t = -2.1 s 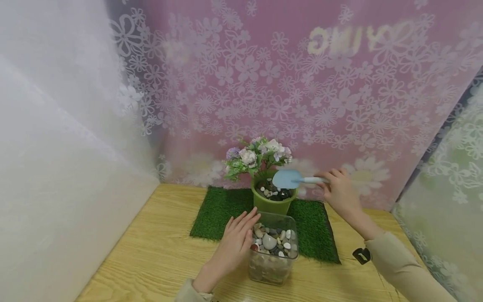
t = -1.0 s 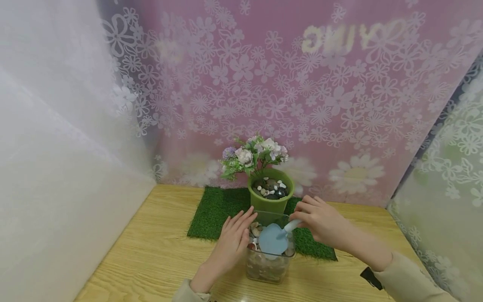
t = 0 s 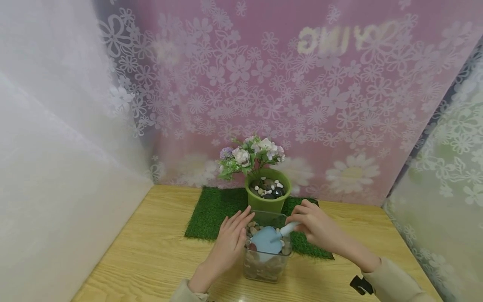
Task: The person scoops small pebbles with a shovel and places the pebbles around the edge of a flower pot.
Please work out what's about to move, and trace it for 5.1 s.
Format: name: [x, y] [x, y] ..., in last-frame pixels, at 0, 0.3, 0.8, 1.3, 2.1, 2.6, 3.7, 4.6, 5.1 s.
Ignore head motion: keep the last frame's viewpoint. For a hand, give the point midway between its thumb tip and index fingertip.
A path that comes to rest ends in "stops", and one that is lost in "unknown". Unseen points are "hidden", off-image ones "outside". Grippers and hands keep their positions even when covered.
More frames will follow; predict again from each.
light blue toy shovel: [272, 238] [269, 237] [270, 236] [278, 230] [289, 219] [286, 194] [272, 181] [285, 198] [279, 230]
right hand: [294, 225] [291, 225] [295, 226] [305, 224] [318, 215] [314, 195] [294, 178] [314, 193] [299, 214]

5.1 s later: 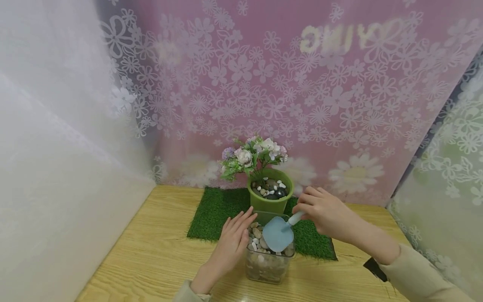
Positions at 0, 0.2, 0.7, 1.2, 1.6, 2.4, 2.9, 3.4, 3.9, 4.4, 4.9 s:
light blue toy shovel: [281, 231] [280, 237] [275, 240] [275, 241] [274, 239] [272, 237] [279, 233] [286, 225] [299, 195] [305, 182] [304, 175]
right hand: [302, 215] [296, 221] [296, 227] [296, 230] [297, 228] [296, 226] [307, 225] [316, 219] [327, 193] [328, 180] [324, 172]

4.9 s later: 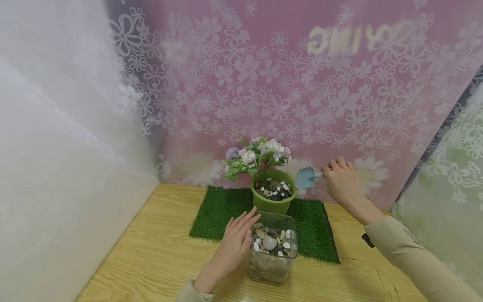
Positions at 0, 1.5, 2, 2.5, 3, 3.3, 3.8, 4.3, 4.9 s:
light blue toy shovel: [308, 177] [285, 224] [277, 232] [276, 238] [277, 241] [277, 240] [279, 235] [289, 233] [288, 233]
right hand: [328, 174] [309, 211] [295, 219] [295, 227] [299, 230] [300, 229] [304, 227] [316, 227] [317, 230]

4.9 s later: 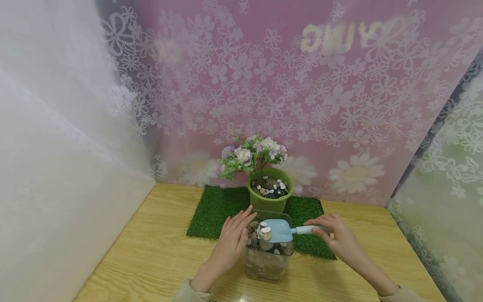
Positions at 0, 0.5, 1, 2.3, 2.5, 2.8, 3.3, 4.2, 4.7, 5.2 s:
light blue toy shovel: [285, 231] [295, 200] [304, 185] [296, 185] [294, 193] [289, 204] [278, 237] [271, 243] [272, 238] [270, 234]
right hand: [312, 227] [324, 199] [328, 182] [325, 182] [324, 189] [318, 195] [296, 220] [290, 233] [297, 228] [294, 226]

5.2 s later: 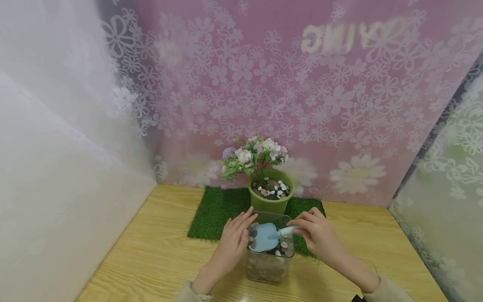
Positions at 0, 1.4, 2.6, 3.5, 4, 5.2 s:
light blue toy shovel: [271, 236] [294, 211] [284, 180] [294, 196] [284, 220] [279, 229]
right hand: [295, 228] [324, 208] [306, 176] [326, 192] [308, 208] [297, 216]

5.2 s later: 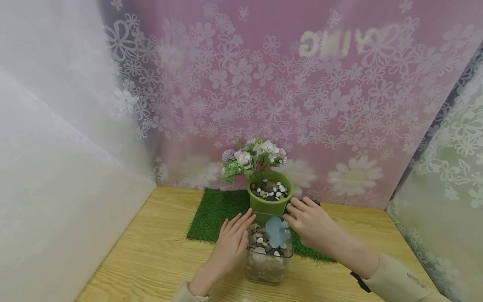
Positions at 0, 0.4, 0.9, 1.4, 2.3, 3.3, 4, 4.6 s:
light blue toy shovel: [278, 230] [280, 232] [278, 233] [282, 242] [276, 236] [271, 233] [271, 232] [268, 240]
right hand: [296, 217] [300, 222] [297, 227] [303, 233] [298, 232] [293, 226] [293, 224] [291, 233]

